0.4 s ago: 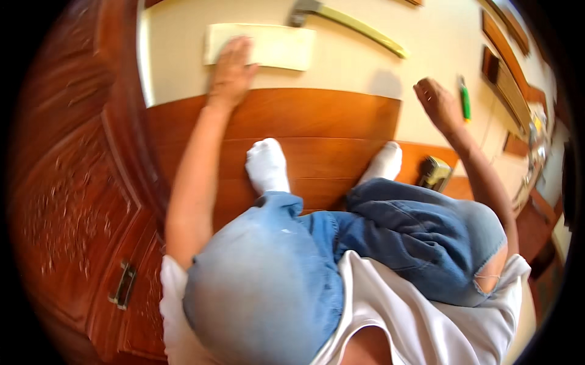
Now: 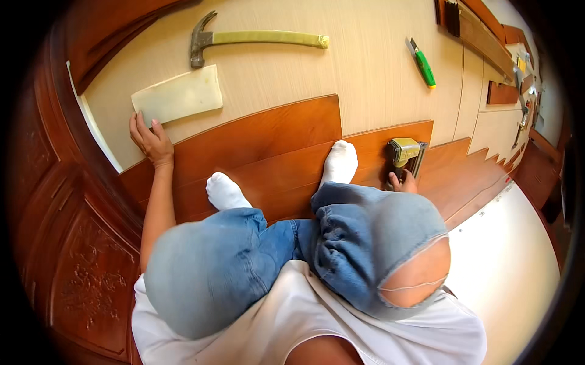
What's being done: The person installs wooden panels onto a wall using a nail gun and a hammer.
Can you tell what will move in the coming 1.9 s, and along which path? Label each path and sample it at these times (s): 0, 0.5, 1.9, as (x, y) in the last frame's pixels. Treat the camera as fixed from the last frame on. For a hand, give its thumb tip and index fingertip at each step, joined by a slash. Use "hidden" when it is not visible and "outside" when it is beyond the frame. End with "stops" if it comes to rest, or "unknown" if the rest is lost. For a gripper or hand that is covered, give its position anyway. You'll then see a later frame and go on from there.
olive-green pneumatic nail gun: (405, 159) (407, 159) (272, 91)
left hand: (155, 120)/(142, 111) (160, 118)/(144, 109) (122, 145)/(117, 132)
right hand: (391, 174)/(403, 171) (392, 170)/(400, 169) (290, 109)/(293, 113)

